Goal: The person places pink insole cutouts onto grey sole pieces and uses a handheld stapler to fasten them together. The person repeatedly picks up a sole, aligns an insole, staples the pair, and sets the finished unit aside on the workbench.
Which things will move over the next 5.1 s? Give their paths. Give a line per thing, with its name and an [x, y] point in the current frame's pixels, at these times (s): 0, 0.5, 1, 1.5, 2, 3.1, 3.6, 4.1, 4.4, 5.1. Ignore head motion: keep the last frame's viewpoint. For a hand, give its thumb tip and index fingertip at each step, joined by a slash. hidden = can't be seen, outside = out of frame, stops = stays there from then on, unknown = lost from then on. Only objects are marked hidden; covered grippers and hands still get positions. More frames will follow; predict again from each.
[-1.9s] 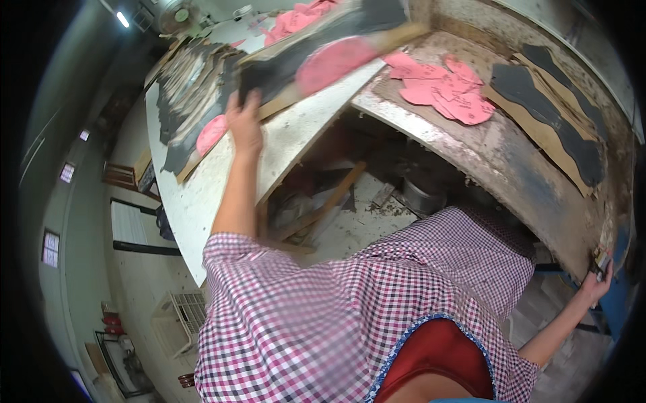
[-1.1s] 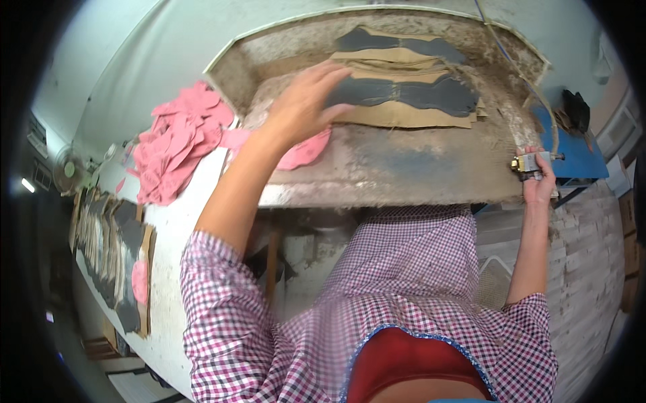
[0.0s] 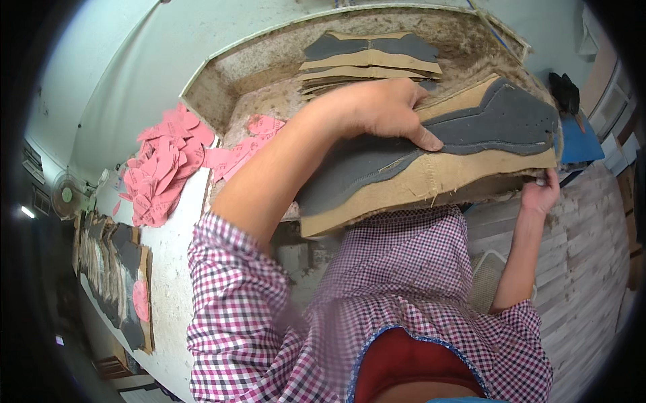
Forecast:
metal glue spray gun: [540, 178] [539, 163] [469, 148] [453, 167] [507, 158] [511, 170] [460, 167] [491, 156] [510, 137] [426, 118]
stack of grey and tan shoe pieces: [429, 161] [412, 164] [402, 197] stops
grey and tan shoe piece: [429, 151] [405, 156] [392, 163] [392, 163] [392, 163] [392, 163] [399, 165] [400, 164] [404, 160] [380, 167]
pink printed cutout: hidden hidden [258, 154] [268, 152] [389, 146] [424, 172] [415, 169] [424, 168] [424, 170] [414, 173]
left hand: [432, 149]/[427, 122] [380, 148]/[370, 128] [266, 151]/[247, 159] [250, 146]/[238, 138] [375, 147]/[370, 138] [409, 164]/[393, 134] [334, 164]/[312, 142] [341, 165]/[321, 149] [342, 164]/[323, 152] [345, 166]/[345, 152]
right hand: [548, 162]/[544, 152] [549, 163]/[550, 138] [460, 151]/[487, 122] [436, 174]/[463, 144] [509, 155]/[525, 135] [513, 162]/[526, 147] [448, 172]/[477, 147] [480, 156]/[505, 139] [502, 132]/[526, 117] [406, 122]/[436, 96]

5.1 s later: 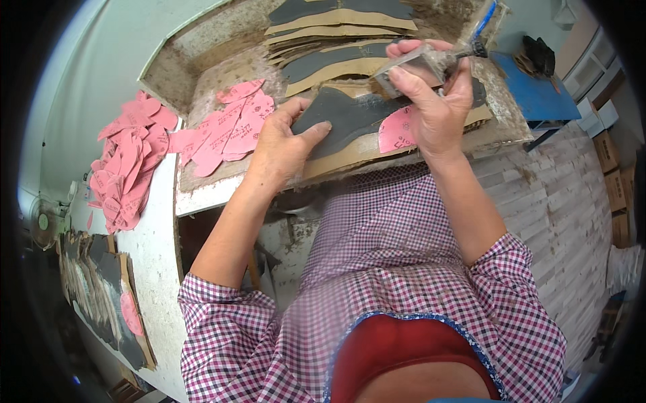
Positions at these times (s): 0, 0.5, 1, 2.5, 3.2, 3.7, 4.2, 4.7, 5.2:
metal glue spray gun: [419, 69] [478, 71] [434, 103] [527, 115] [506, 79] [470, 110] [459, 105] [471, 107] [475, 117]
grey and tan shoe piece: [373, 121] [384, 118] [384, 123] [423, 112] [417, 108] [403, 89] [130, 171] [128, 318] [128, 305]
pink printed cutout: [404, 129] [415, 128] [406, 136] hidden hidden hidden [141, 158] [139, 320] [139, 315]
left hand: [328, 125]/[326, 111] [328, 127]/[328, 111] [326, 127]/[327, 111] [344, 150]/[357, 143] [345, 155]/[362, 144] [336, 103]/[335, 90] [113, 245]/[103, 237] [135, 287]/[128, 280] [196, 144]/[186, 130]
right hand: [397, 73]/[428, 47] [466, 66]/[493, 53] [420, 105]/[451, 77] [514, 105]/[532, 94] [493, 70]/[513, 59] [476, 108]/[483, 81] [476, 100]/[469, 83] [480, 102]/[476, 87] [484, 113]/[479, 93]

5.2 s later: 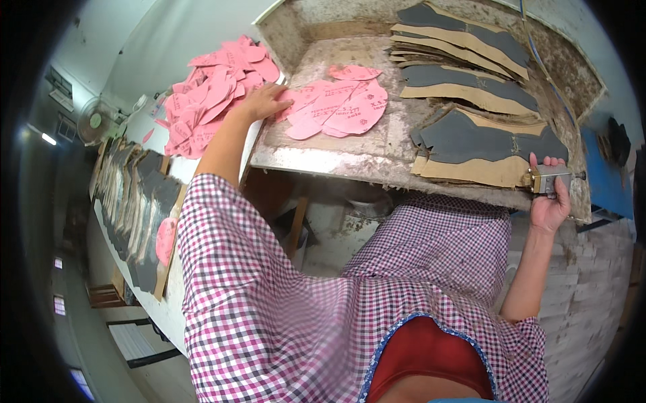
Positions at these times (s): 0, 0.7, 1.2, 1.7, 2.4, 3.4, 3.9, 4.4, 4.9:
metal glue spray gun: [549, 179] [549, 179] [573, 172] [549, 181] [577, 200] [578, 199] [541, 175] [576, 185] [574, 135]
grey and tan shoe piece: [492, 144] [492, 144] [492, 144] [492, 144] [492, 144] [492, 144] [477, 144] [492, 145] [489, 146]
pink printed cutout: hidden [324, 101] [323, 105] [346, 97] [513, 163] [517, 167] [496, 162] [508, 169] [512, 170]
left hand: [291, 105]/[283, 88] [311, 112]/[309, 107] [340, 133]/[323, 107] [334, 103]/[336, 98] [513, 154]/[506, 147] [495, 171]/[521, 159] [439, 139]/[422, 117] [452, 133]/[438, 112] [449, 147]/[450, 121]
right hand: [558, 179]/[559, 160] [557, 178]/[559, 158] [572, 171]/[592, 155] [542, 179]/[564, 163] [580, 196]/[595, 187] [581, 195]/[596, 187] [530, 175]/[554, 157] [574, 178]/[591, 172] [561, 125]/[580, 121]

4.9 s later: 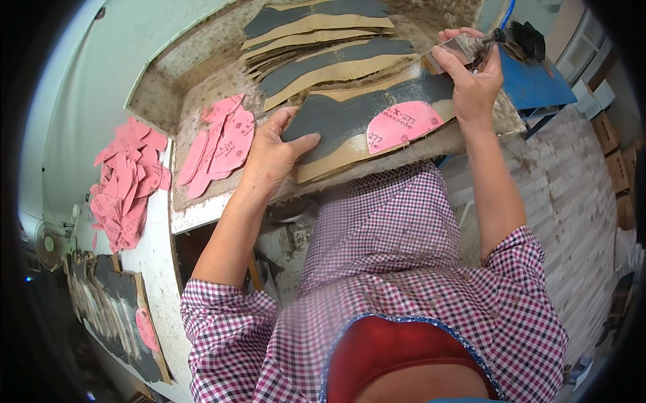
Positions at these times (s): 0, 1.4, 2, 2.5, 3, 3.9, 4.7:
metal glue spray gun: [460, 52] [424, 102] [519, 113] [476, 101] [457, 87] [470, 96] [472, 107]
grey and tan shoe piece: [373, 113] [364, 120] [398, 87] [381, 113] [380, 114] [364, 87] [122, 236]
pink printed cutout: [404, 125] [392, 134] hidden hidden hidden [370, 92] [137, 239]
left hand: [320, 138]/[315, 110] [316, 141]/[310, 112] [328, 121]/[354, 111] [320, 158]/[337, 148] [324, 164]/[338, 154] [307, 112]/[304, 97] [129, 289]/[121, 281]
right hand: [439, 50]/[461, 34] [410, 105]/[437, 74] [524, 112]/[540, 81] [466, 97]/[488, 74] [443, 84]/[465, 60] [479, 92]/[480, 71] [489, 100]/[480, 87]

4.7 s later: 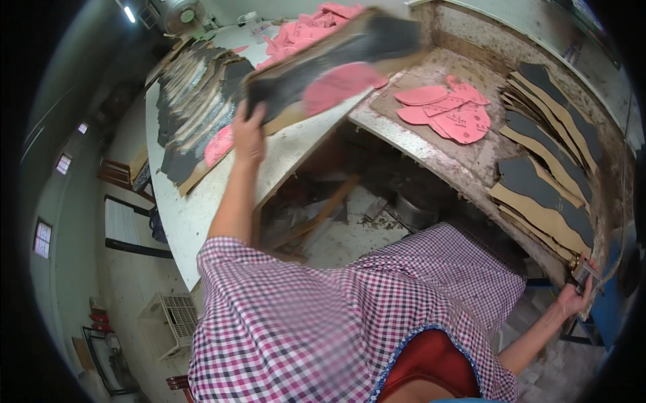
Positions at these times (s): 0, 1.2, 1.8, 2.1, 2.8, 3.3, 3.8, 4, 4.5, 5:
metal glue spray gun: [580, 273] [595, 269] [586, 238] [598, 254] [592, 278] [599, 273] [581, 232] [581, 227] [609, 239] [592, 202]
grey and tan shoe piece: [328, 69] [248, 119] stops
grey and tan shoe piece: [547, 199] [547, 199] [547, 199] [547, 199] [547, 199] [547, 199] [532, 201] [535, 201] [547, 208] [542, 208]
pink printed cutout: [343, 87] [246, 134] stops
pink printed cutout: [422, 96] [434, 100] [443, 107] [530, 135] [553, 227] [557, 230] [543, 218] [545, 219] [557, 227] [556, 226]
left hand: [263, 103]/[260, 91] [434, 109]/[426, 93] [430, 98]/[431, 94] [518, 126]/[514, 122] [552, 215]/[548, 206] [551, 208]/[559, 192] [514, 175]/[505, 148] [519, 178]/[512, 150] [524, 178]/[521, 161] [520, 189]/[522, 171]
right hand: [591, 280]/[595, 266] [596, 270]/[612, 261] [583, 234]/[602, 228] [600, 251]/[613, 247] [597, 274]/[608, 272] [602, 267]/[614, 267] [577, 225]/[596, 221] [577, 221]/[596, 217] [608, 230]/[621, 232] [587, 191]/[603, 192]

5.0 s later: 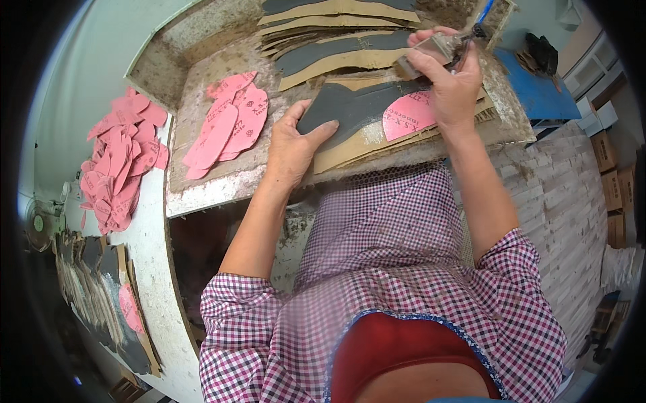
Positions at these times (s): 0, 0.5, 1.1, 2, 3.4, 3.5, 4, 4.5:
metal glue spray gun: [430, 55] [467, 56] [439, 78] [499, 117] [517, 82] [514, 91] [467, 107] [479, 100]
grey and tan shoe piece: [384, 111] [387, 108] [382, 110] [415, 109] [423, 111] [425, 110] [282, 68] [124, 303]
pink printed cutout: [412, 115] [416, 116] [412, 118] hidden hidden hidden [302, 68] [132, 302]
left hand: [338, 125]/[328, 105] [336, 123]/[330, 107] [336, 123]/[327, 103] [338, 144]/[363, 131] [338, 149]/[360, 132] [338, 141]/[354, 122] [259, 98]/[252, 79] [136, 349]/[129, 350]
right hand: [414, 51]/[436, 34] [451, 50]/[473, 35] [430, 75]/[453, 51] [496, 115]/[515, 83] [509, 70]/[525, 62] [513, 82]/[528, 72] [478, 96]/[470, 82] [492, 88]/[483, 78]

